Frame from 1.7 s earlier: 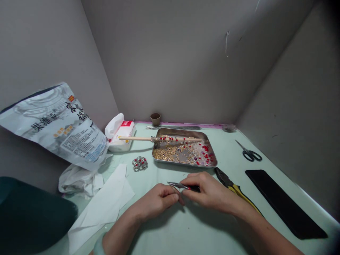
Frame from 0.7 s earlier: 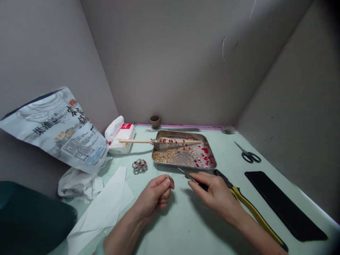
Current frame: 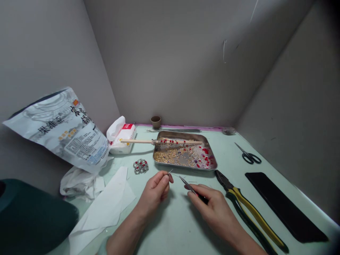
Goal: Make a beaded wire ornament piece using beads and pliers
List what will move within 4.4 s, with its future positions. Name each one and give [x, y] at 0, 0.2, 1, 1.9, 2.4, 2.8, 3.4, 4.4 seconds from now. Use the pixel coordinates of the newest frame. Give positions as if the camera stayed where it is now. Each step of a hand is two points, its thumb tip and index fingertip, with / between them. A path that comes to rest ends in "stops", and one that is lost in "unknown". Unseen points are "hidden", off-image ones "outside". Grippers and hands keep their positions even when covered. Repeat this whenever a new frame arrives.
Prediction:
small black-handled needle-nose pliers: [195, 193] [195, 193] [191, 188] stops
thin wire piece with bead: [169, 172] [170, 172] [171, 175] [175, 177] [174, 176] stops
left hand: [170, 175]/[171, 183] [170, 175]/[173, 181] [170, 177]/[174, 184] [174, 180]/[177, 184] [172, 182]/[176, 182] stops
right hand: [189, 192]/[183, 192] [189, 194]/[182, 194] [185, 188]/[180, 191] [187, 188]/[185, 196] [186, 190]/[186, 198] [187, 188]/[185, 197] [185, 188]/[185, 199] [186, 187]/[183, 190]

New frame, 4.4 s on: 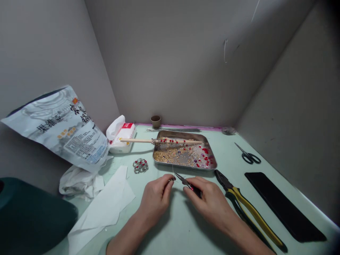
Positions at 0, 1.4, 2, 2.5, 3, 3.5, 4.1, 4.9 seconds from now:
small black-handled needle-nose pliers: [191, 186] [191, 186] [191, 184] [187, 177] [194, 191] [194, 190] [186, 182] [177, 186]
left hand: [172, 182]/[177, 182] [171, 176]/[172, 183] [175, 182]/[176, 189] [173, 178]/[175, 186] [172, 179]/[174, 186] [172, 183]/[177, 186] [173, 183]/[177, 187] [170, 174]/[168, 182]
right hand: [186, 186]/[183, 189] [186, 188]/[183, 189] [188, 185]/[191, 195] [186, 182]/[192, 193] [186, 184]/[186, 195] [188, 185]/[187, 195] [188, 185]/[190, 196] [181, 190]/[178, 186]

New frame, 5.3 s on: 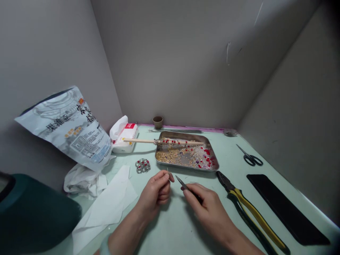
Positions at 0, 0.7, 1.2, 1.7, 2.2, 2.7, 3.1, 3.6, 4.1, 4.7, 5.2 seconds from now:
small black-handled needle-nose pliers: [185, 186] [186, 187] [190, 195] [191, 189] [191, 187] [190, 187] [194, 189] [196, 189] [196, 191] [197, 192] [197, 204]
thin wire piece with bead: [168, 171] [172, 180] [172, 180] [173, 179] [176, 180] [178, 180] [179, 182] [181, 184] [182, 187] [182, 186] [178, 182]
left hand: [170, 174]/[171, 181] [171, 176]/[174, 184] [172, 177]/[175, 184] [174, 178]/[174, 187] [177, 183]/[177, 192] [178, 186]/[178, 196] [181, 187]/[183, 197] [181, 188]/[183, 200] [180, 191]/[183, 203] [179, 190]/[181, 201] [178, 186]/[180, 196]
right hand: [185, 190]/[183, 197] [186, 189]/[185, 203] [185, 189]/[181, 198] [189, 188]/[186, 198] [189, 188]/[187, 195] [190, 190]/[199, 206] [193, 190]/[199, 206] [195, 192]/[201, 204] [195, 194]/[203, 207] [195, 194]/[204, 207] [191, 195]/[190, 208]

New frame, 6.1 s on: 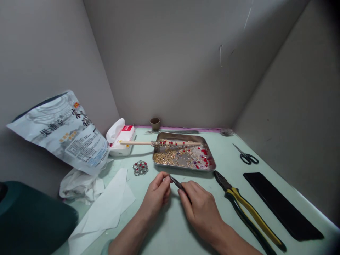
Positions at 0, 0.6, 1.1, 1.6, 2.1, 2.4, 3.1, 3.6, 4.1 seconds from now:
small black-handled needle-nose pliers: [181, 188] [181, 187] [186, 186] [188, 184] [189, 185] [187, 188] [182, 188] [186, 186] [191, 180]
left hand: [172, 175]/[171, 182] [169, 177]/[168, 185] [171, 177]/[173, 182] [173, 180]/[177, 183] [170, 178]/[173, 184] [170, 175]/[173, 182] [170, 177]/[171, 188] [172, 180]/[172, 191] [170, 175]/[172, 180]
right hand: [182, 191]/[181, 196] [181, 189]/[183, 203] [185, 190]/[188, 202] [185, 185]/[181, 190] [185, 185]/[186, 195] [184, 188]/[186, 202] [181, 190]/[180, 198] [186, 189]/[192, 202] [188, 182]/[185, 185]

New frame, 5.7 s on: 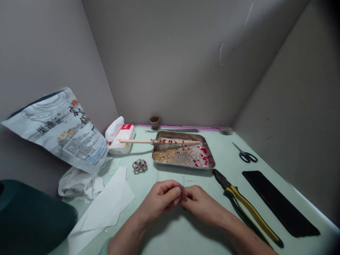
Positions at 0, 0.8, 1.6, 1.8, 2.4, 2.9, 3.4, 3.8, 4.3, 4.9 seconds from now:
small black-handled needle-nose pliers: hidden [191, 184] [189, 196] [190, 196] [188, 187] [190, 183] [186, 187] [186, 187] [188, 185] [187, 188]
thin wire piece with bead: [183, 186] [175, 181] [173, 177] [173, 179] [173, 181] [171, 174] [174, 179] [175, 182] [174, 174] [172, 174]
left hand: [181, 185]/[182, 194] [177, 183]/[175, 186] [172, 179]/[174, 183] [173, 180]/[175, 185] [177, 181]/[177, 185] [174, 177]/[171, 183] [176, 180]/[177, 193] [177, 183]/[177, 198] [174, 176]/[176, 180] [172, 175]/[172, 176]

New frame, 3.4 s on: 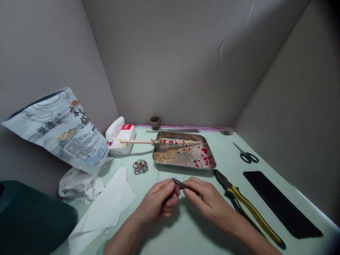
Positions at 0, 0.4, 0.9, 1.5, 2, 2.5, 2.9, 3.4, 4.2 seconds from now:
small black-handled needle-nose pliers: [186, 188] [186, 188] [188, 186] [187, 189] [187, 201] [187, 201] [184, 199] [182, 187] [198, 216]
left hand: [176, 181]/[177, 194] [177, 184]/[177, 200] [174, 177]/[176, 181] [172, 176]/[172, 177] [173, 177]/[171, 177] [173, 178]/[171, 178] [172, 177]/[170, 182] [173, 177]/[168, 183] [174, 179]/[172, 183]
right hand: [185, 189]/[180, 197] [186, 190]/[188, 204] [188, 188]/[195, 202] [183, 190]/[190, 203] [184, 190]/[178, 203] [182, 189]/[177, 200] [180, 189]/[177, 202] [181, 188]/[184, 200] [208, 209]/[207, 195]

